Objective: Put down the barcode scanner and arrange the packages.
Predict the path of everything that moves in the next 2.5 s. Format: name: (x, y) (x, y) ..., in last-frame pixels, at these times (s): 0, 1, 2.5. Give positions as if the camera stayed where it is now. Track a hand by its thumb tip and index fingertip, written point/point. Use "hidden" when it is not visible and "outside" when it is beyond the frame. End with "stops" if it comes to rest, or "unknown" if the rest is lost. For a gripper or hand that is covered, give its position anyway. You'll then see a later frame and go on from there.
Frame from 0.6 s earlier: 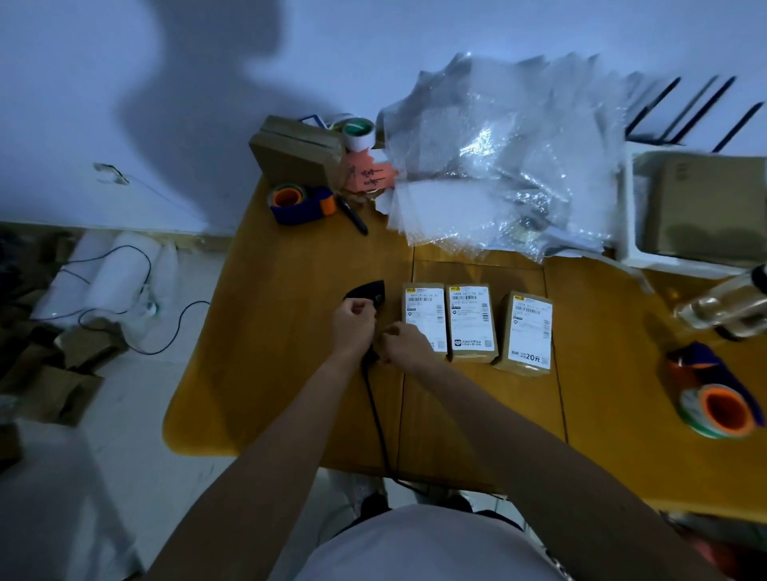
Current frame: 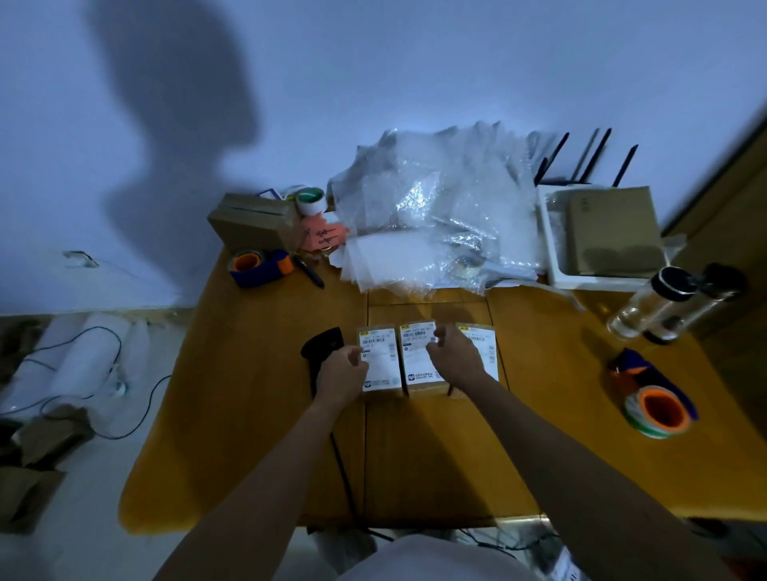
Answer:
small cardboard package with white label: (380, 361) (381, 358) (403, 360)
small cardboard package with white label: (421, 355) (421, 355) (444, 357)
left hand: (364, 360)/(359, 348) (375, 378)/(362, 366) (394, 382)/(377, 363)
right hand: (429, 343)/(436, 335) (468, 371)/(494, 362) (489, 372)/(504, 363)

